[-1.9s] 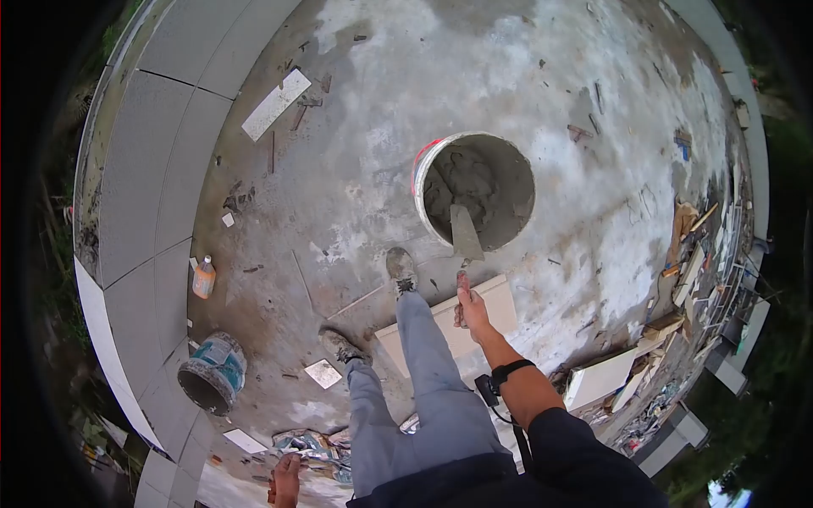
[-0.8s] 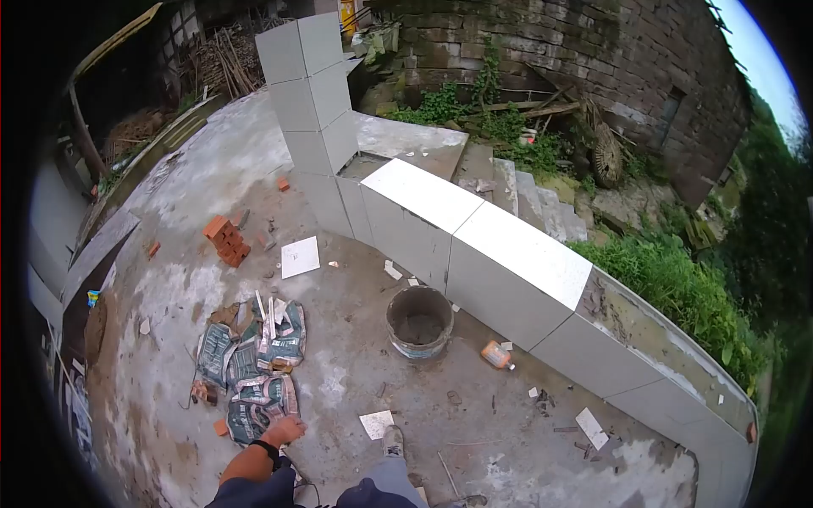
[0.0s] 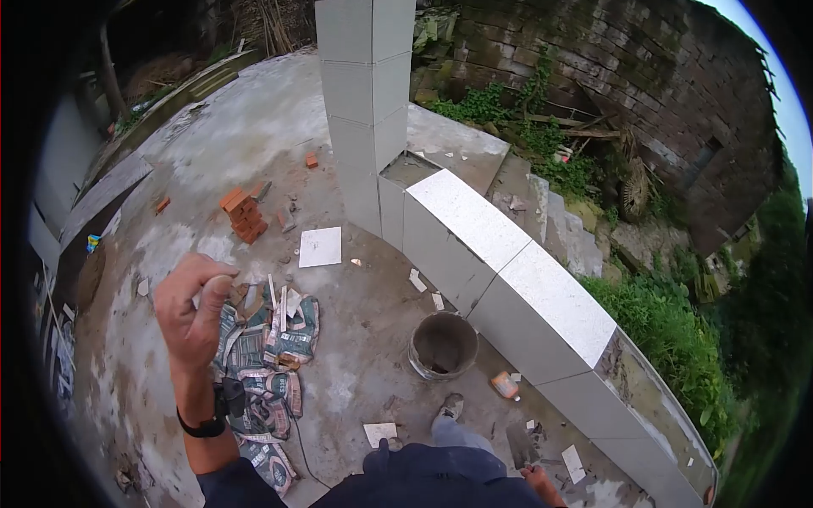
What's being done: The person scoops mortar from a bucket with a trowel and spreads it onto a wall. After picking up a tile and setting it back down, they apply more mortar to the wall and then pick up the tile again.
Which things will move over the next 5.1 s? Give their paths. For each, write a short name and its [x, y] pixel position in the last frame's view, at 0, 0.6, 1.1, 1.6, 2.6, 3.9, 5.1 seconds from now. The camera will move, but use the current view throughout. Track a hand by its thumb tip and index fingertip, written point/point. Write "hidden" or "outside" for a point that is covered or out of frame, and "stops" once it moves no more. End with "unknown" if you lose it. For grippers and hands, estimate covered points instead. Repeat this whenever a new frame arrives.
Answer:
red-handled trowel: [523, 452] [527, 384] [480, 364] [431, 342] [436, 292] [341, 281] [343, 273]
left hand: [235, 288]/[232, 282] [76, 303]/[74, 277] [255, 60]/[249, 35] [279, 45]/[274, 21] [301, 97]/[304, 86] [293, 202]/[292, 204] [300, 198]/[301, 199]
right hand: [521, 469]/[525, 473] [530, 401]/[533, 405] [419, 337]/[427, 346] [408, 316]/[416, 324] [426, 303]/[429, 313] [325, 282]/[323, 291] [321, 276]/[318, 282]

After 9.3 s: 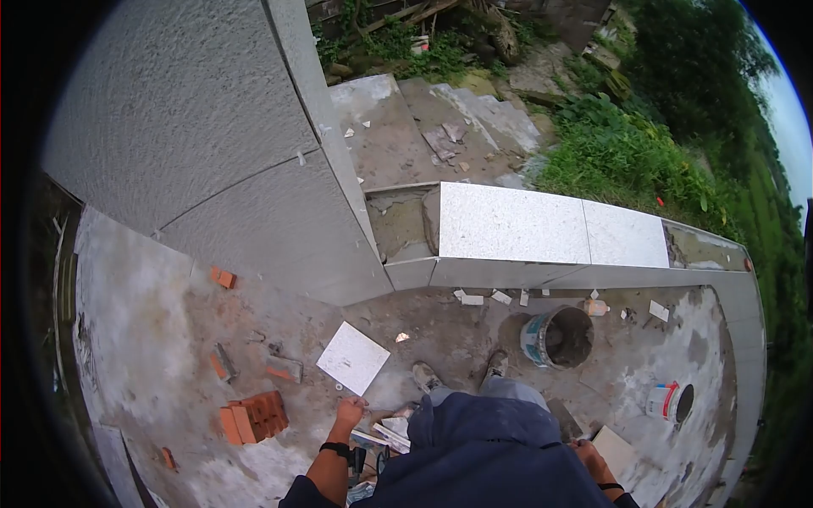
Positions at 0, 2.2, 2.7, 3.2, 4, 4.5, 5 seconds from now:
white and teal mortar bucket: [558, 338] hidden hidden hidden [347, 361] [343, 364] [356, 375]
red-handled trowel: [569, 427] hidden hidden hidden [509, 358] [430, 340] [384, 333]

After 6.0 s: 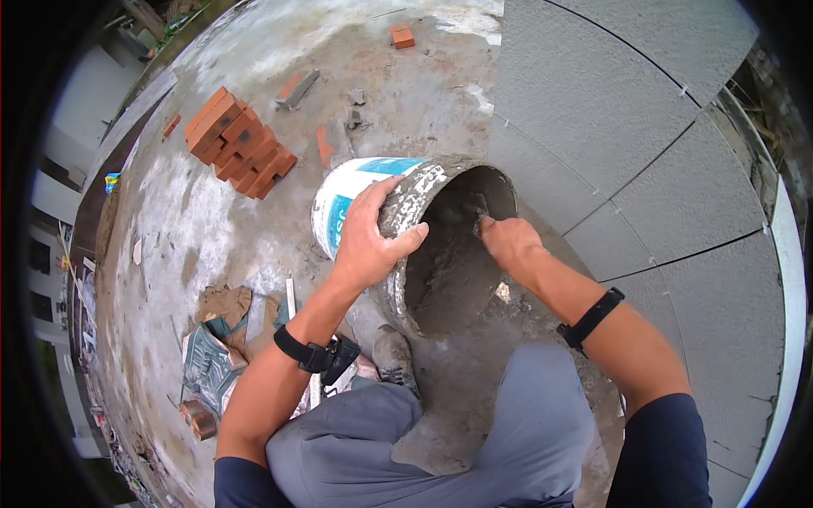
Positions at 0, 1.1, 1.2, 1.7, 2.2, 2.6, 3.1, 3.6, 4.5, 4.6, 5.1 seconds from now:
white and teal mortar bucket: [417, 239] [418, 249] [416, 244] [406, 212] [406, 215] [405, 220] [421, 222] [426, 222] [424, 230] stops
red-handled trowel: [478, 210] [403, 300] [406, 300] [507, 276] hidden [795, 168] [785, 171] hidden [428, 237] [430, 237] [415, 217]
left hand: [421, 232]/[399, 183] [387, 229]/[374, 182] [380, 221]/[367, 178] [323, 181]/[318, 161] [320, 185]/[315, 162] [326, 185]/[321, 161] [352, 181]/[340, 156] [354, 181]/[343, 156] [357, 192]/[350, 162] stops
right hand: [497, 246]/[496, 232] [420, 340]/[425, 325] [421, 343]/[428, 327] [540, 363]/[549, 335] unknown

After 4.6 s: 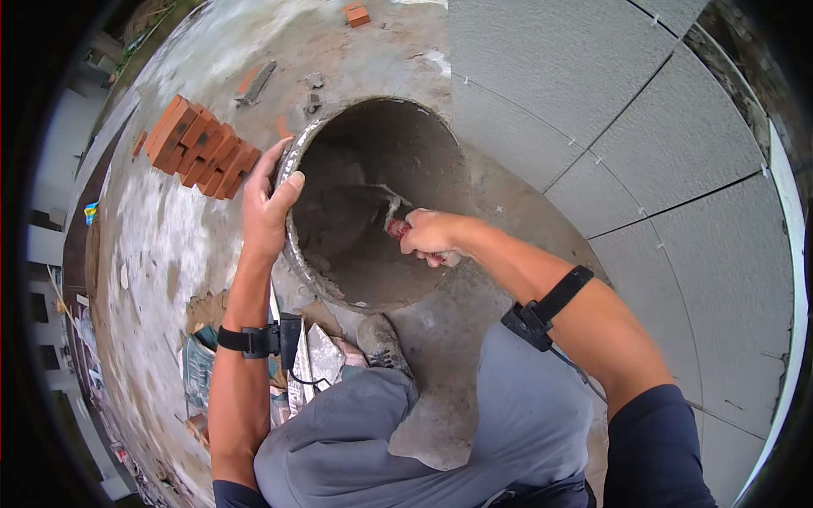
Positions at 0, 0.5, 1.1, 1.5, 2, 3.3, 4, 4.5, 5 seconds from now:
white and teal mortar bucket: [373, 204] [378, 206] [386, 211] [390, 212] [400, 222] [388, 221] [373, 226] [367, 224] [361, 220]
red-handled trowel: [391, 211] [371, 192] [344, 168] [357, 246] [356, 193] [370, 220] [383, 168] [410, 175] [395, 233]
left hand: [297, 177]/[293, 145] [300, 178]/[297, 143] [315, 182]/[307, 142] [330, 187]/[323, 147] [340, 196]/[334, 149] [319, 198]/[319, 152] [325, 203]/[323, 156] [336, 201]/[330, 153] [331, 196]/[325, 153]
right hand: [411, 248]/[419, 248] [362, 231]/[354, 218] [373, 209]/[368, 197] [406, 280]/[360, 237] [389, 231]/[367, 187] [406, 265]/[386, 230] [413, 202]/[400, 178] [430, 225]/[430, 212] [438, 248]/[424, 231]

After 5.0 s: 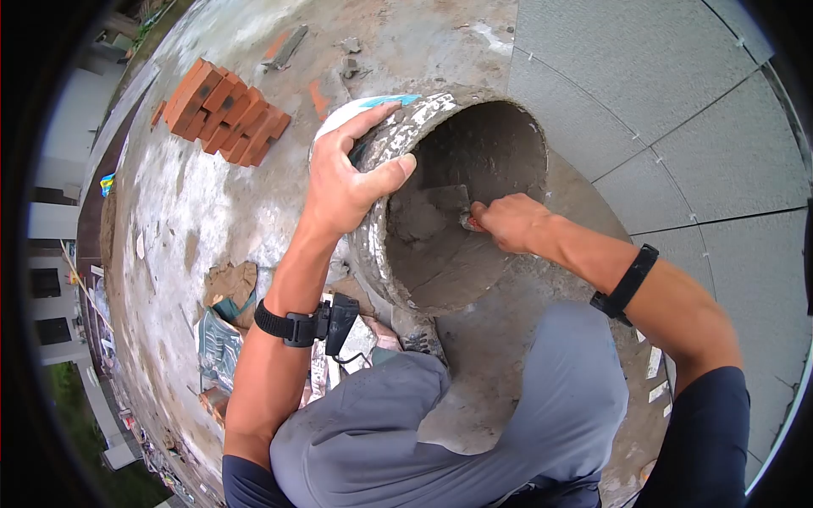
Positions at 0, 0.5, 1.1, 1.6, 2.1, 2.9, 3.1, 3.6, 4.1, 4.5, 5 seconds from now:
white and teal mortar bucket: [438, 198] [443, 189] [449, 163] [454, 171] [443, 180] [431, 184] [442, 186] [435, 188] [442, 196] [448, 191] [464, 188]
red-handled trowel: [452, 212] [429, 234] [650, 263] hidden hidden [609, 216] [445, 200] [443, 138] [455, 290] [425, 167] [421, 233]
left hand: [407, 168]/[394, 116] [374, 151]/[366, 109] [343, 117]/[335, 89] [351, 125]/[343, 94] [357, 138]/[340, 100] [344, 147]/[339, 113] [350, 148]/[346, 110] [350, 152]/[347, 112] [351, 156]/[349, 113] [359, 156]/[354, 112] [364, 157]/[359, 111]
right hand: [499, 232]/[482, 212] [469, 268]/[463, 245] [690, 366]/[692, 321] unknown

